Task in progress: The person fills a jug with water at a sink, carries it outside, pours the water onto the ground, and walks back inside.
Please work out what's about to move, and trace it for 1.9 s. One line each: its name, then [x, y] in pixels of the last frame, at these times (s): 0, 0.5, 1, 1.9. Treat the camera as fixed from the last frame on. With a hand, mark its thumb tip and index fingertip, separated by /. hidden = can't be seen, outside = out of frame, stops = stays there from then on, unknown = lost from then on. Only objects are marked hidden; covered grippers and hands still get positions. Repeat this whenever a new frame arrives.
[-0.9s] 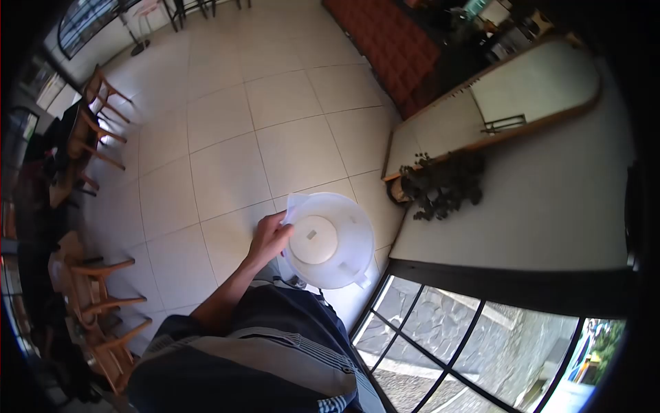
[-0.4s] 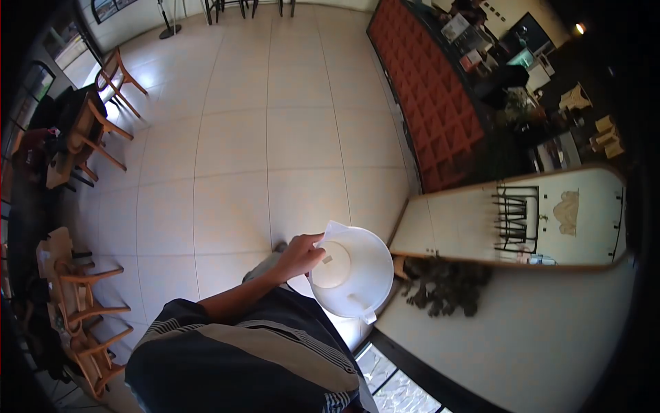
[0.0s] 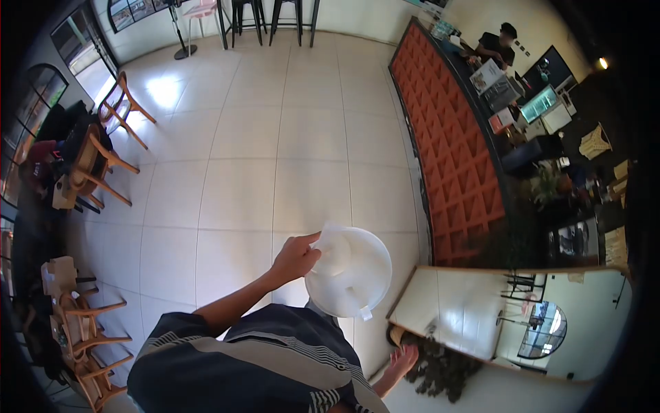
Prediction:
translucent white plastic jug: [346, 271] [319, 108] [353, 39] [351, 1]
left hand: [317, 252]/[327, 235] [290, 114]/[288, 103] [337, 28]/[339, 25] outside
right hand: [410, 349]/[413, 346] [353, 112]/[354, 125] [366, 54]/[366, 60] [360, 3]/[362, 8]

